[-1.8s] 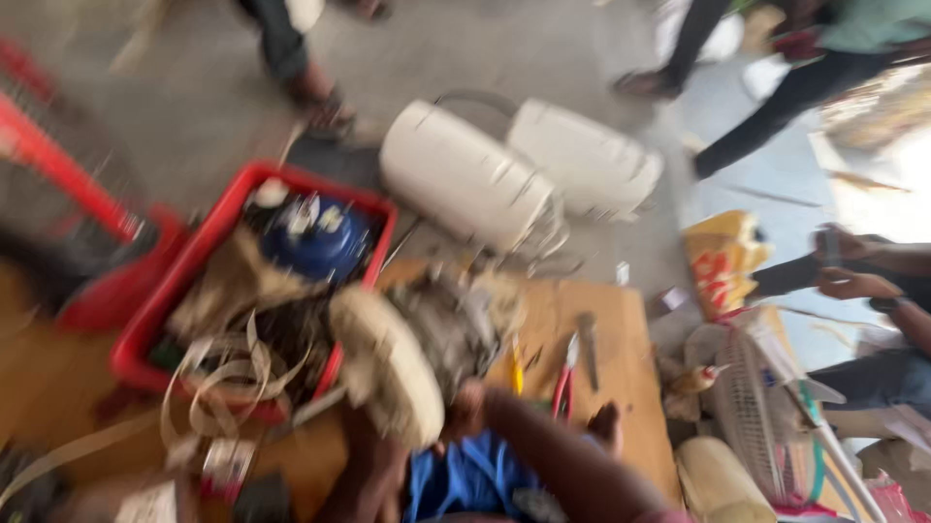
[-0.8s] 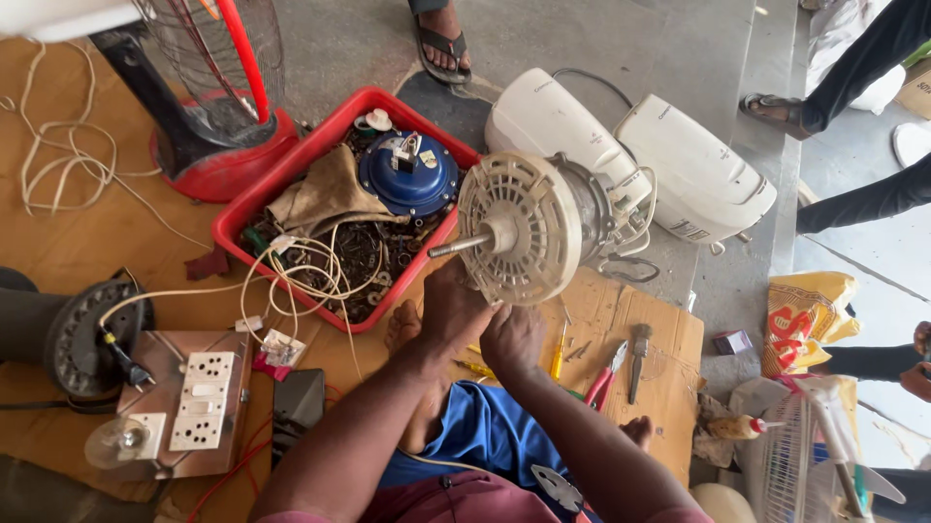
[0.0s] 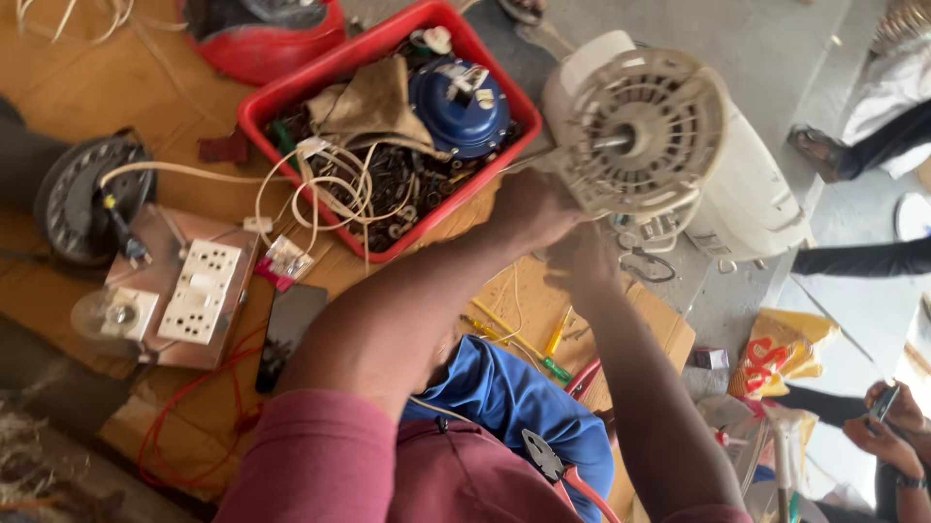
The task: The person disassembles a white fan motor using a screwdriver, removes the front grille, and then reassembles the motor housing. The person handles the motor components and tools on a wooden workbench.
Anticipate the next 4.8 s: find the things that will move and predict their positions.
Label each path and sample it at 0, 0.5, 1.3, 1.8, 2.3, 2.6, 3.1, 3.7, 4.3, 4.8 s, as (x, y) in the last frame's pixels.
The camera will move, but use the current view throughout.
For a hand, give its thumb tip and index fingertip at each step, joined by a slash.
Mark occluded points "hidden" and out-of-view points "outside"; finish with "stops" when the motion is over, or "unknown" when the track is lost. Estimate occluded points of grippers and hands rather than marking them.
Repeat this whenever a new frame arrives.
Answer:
fan motor with round plastic front plate: (647, 138) (664, 133) (667, 108) (679, 109) (642, 157) (623, 190) (579, 215) (565, 219) (587, 219) (602, 213)
left hand: (590, 210)/(585, 200) (616, 205)/(586, 188) (632, 192)/(591, 180) (627, 195)/(593, 186) (593, 226)/(569, 218) (568, 243)/(556, 227) (543, 262)/(533, 245) (538, 265)/(532, 249) (554, 262)/(547, 246) (569, 261)/(555, 237)
right hand: (565, 211)/(543, 215) (553, 221)/(556, 202) (552, 226)/(567, 210) (590, 187)/(565, 208) (566, 216)/(553, 223) (543, 244)/(538, 252) (517, 265)/(515, 268) (524, 267)/(515, 276) (527, 270)/(532, 265) (530, 265)/(530, 267)

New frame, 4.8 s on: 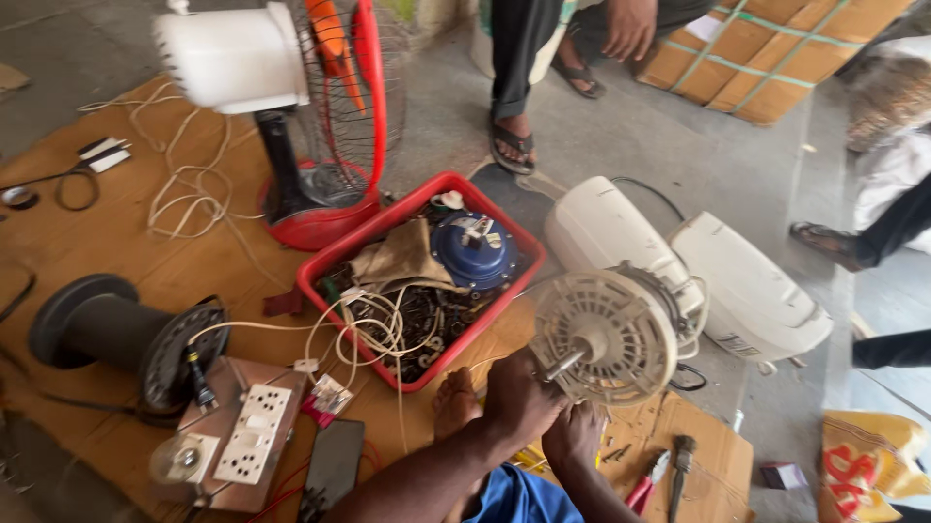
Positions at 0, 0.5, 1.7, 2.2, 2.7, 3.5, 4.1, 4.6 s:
fan motor with round plastic front plate: (611, 331) (610, 341) (598, 350) (599, 349) (587, 358) (571, 353) (595, 344) (600, 349)
left hand: (581, 381)/(566, 358) (582, 386)/(570, 368) (568, 399)/(556, 381) (565, 401)/(550, 389) (561, 401)/(548, 389) (555, 400)/(543, 382) (570, 393)/(552, 380) (568, 398)/(552, 387)
right hand: (555, 386)/(556, 388) (566, 386)/(565, 382) (525, 378)/(532, 368) (516, 394)/(529, 370) (516, 401)/(526, 376) (527, 402)/(532, 381) (534, 400)/(540, 383) (534, 403)/(542, 382)

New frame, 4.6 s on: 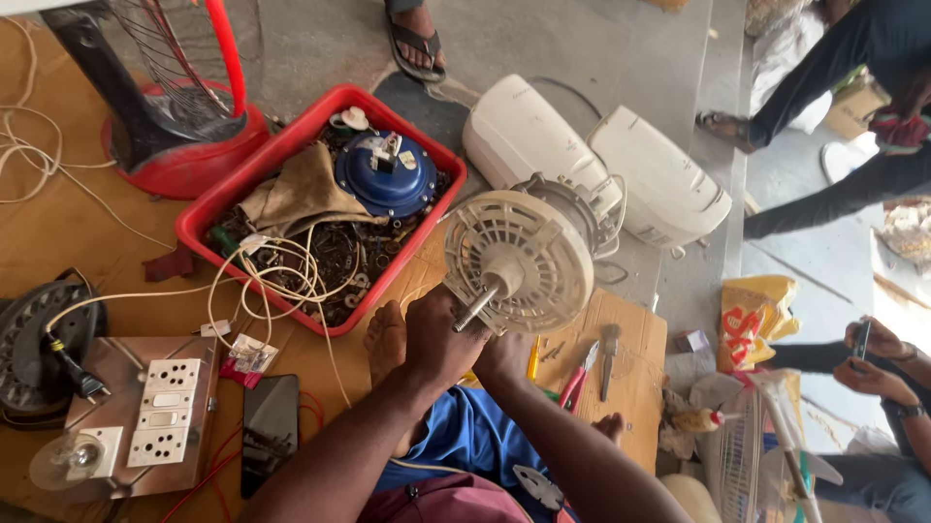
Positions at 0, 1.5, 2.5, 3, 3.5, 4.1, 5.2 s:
fan motor with round plastic front plate: (527, 256) (496, 275) (518, 262) (530, 236) (520, 230) (502, 256) (506, 264)
left hand: (499, 308)/(482, 301) (477, 334)/(466, 312) (496, 312)/(483, 299) (500, 305)/(488, 292) (490, 302)/(466, 300) (480, 308)/(472, 300) (492, 307)/(478, 293)
right hand: (469, 318)/(475, 297) (451, 323)/(458, 305) (466, 326)/(463, 323) (462, 342)/(465, 333) (467, 350)/(468, 336) (452, 325)/(448, 320) (464, 314)/(466, 331)

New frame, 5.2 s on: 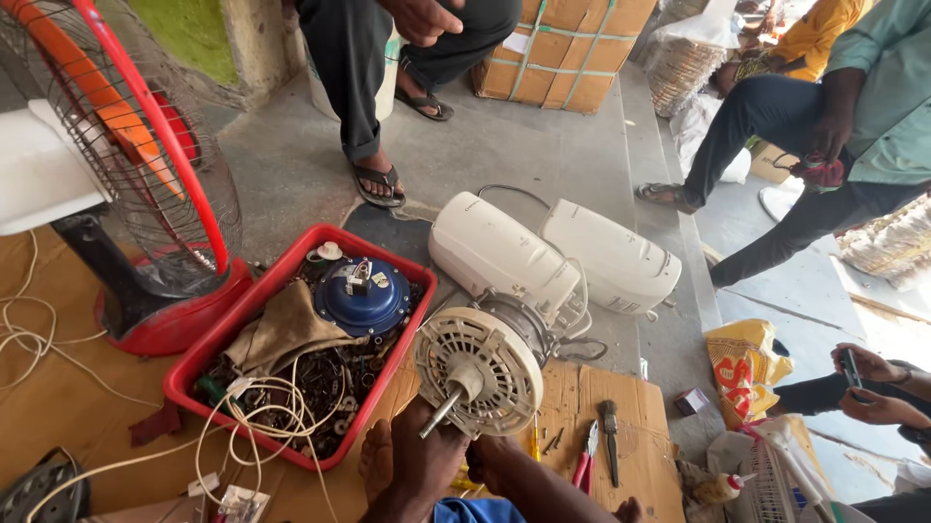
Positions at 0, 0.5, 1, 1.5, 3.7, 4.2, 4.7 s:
fan motor with round plastic front plate: (486, 363) (485, 360) (481, 350) (479, 336) hidden hidden (402, 358)
left hand: (477, 410)/(462, 399) (466, 426)/(460, 419) (466, 430)/(456, 419) (454, 395)/(449, 397) unknown
right hand: (456, 421)/(461, 439) (450, 436)/(455, 432) (449, 470)/(447, 464) (437, 438)/(449, 420) outside outside outside

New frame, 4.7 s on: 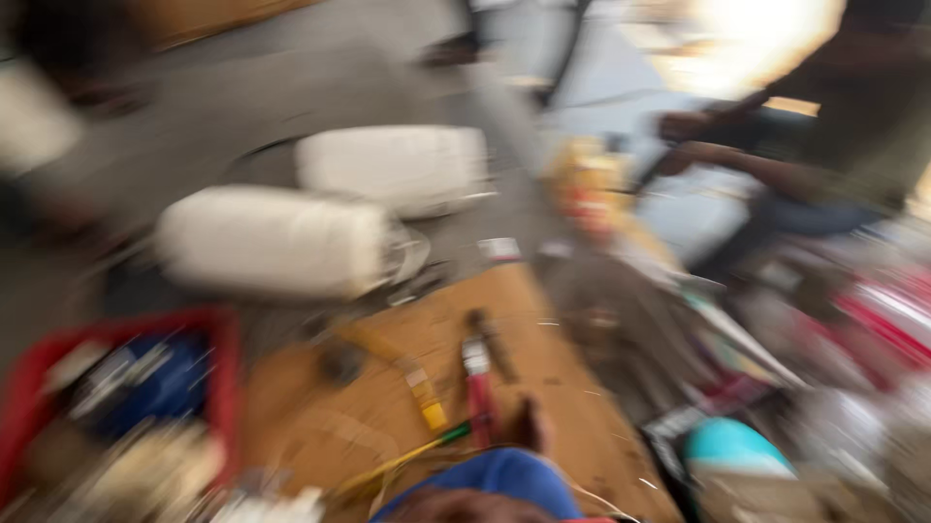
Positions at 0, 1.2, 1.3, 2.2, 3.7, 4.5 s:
fan motor with round plastic front plate: (153, 479) outside outside (120, 522) (125, 451) (147, 464)
white plastic motor cover: hidden (400, 418) (436, 420) (415, 364) (288, 378) (218, 399)
left hand: (270, 495)/(235, 468) outside outside outside outside/(106, 492) outside/(150, 472)
right hand: outside/(440, 512) (460, 383)/(397, 354) (476, 386)/(417, 352) (475, 386)/(467, 312) (377, 357)/(328, 327) (324, 321)/(273, 300)

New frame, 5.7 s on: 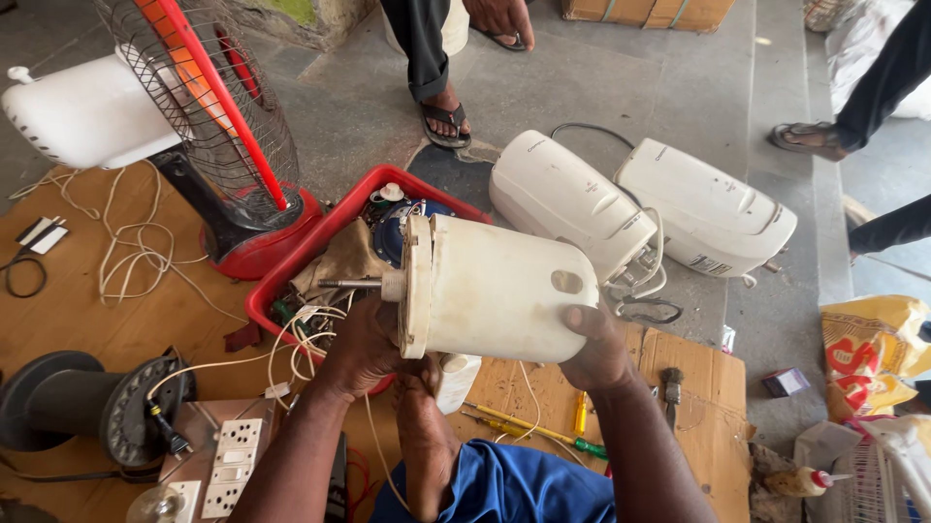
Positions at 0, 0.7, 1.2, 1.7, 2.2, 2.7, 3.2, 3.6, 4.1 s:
fan motor with round plastic front plate: (417, 286) (398, 291) (415, 309) (385, 324) (400, 333) (344, 383) (280, 404) (337, 364) (330, 349)
white plastic motor cover: (509, 293) (471, 360) (462, 396) (430, 410) (440, 419) (381, 441) (315, 458) (378, 434) (373, 436)
left hand: (426, 357)/(426, 284) (378, 289)/(437, 253) (398, 298)/(459, 274) (365, 322)/(435, 294) (370, 335)/(448, 305) (330, 383)/(402, 331) (284, 367)/(337, 345) (293, 397)/(335, 337) (270, 381)/(338, 333)
right hand: (572, 313)/(544, 259) (508, 479)/(516, 315) (487, 499)/(477, 364) (475, 505)/(469, 342) outside/(489, 337) (445, 476)/(420, 429) (387, 492)/(375, 447) (446, 467)/(409, 405) outside/(426, 399)

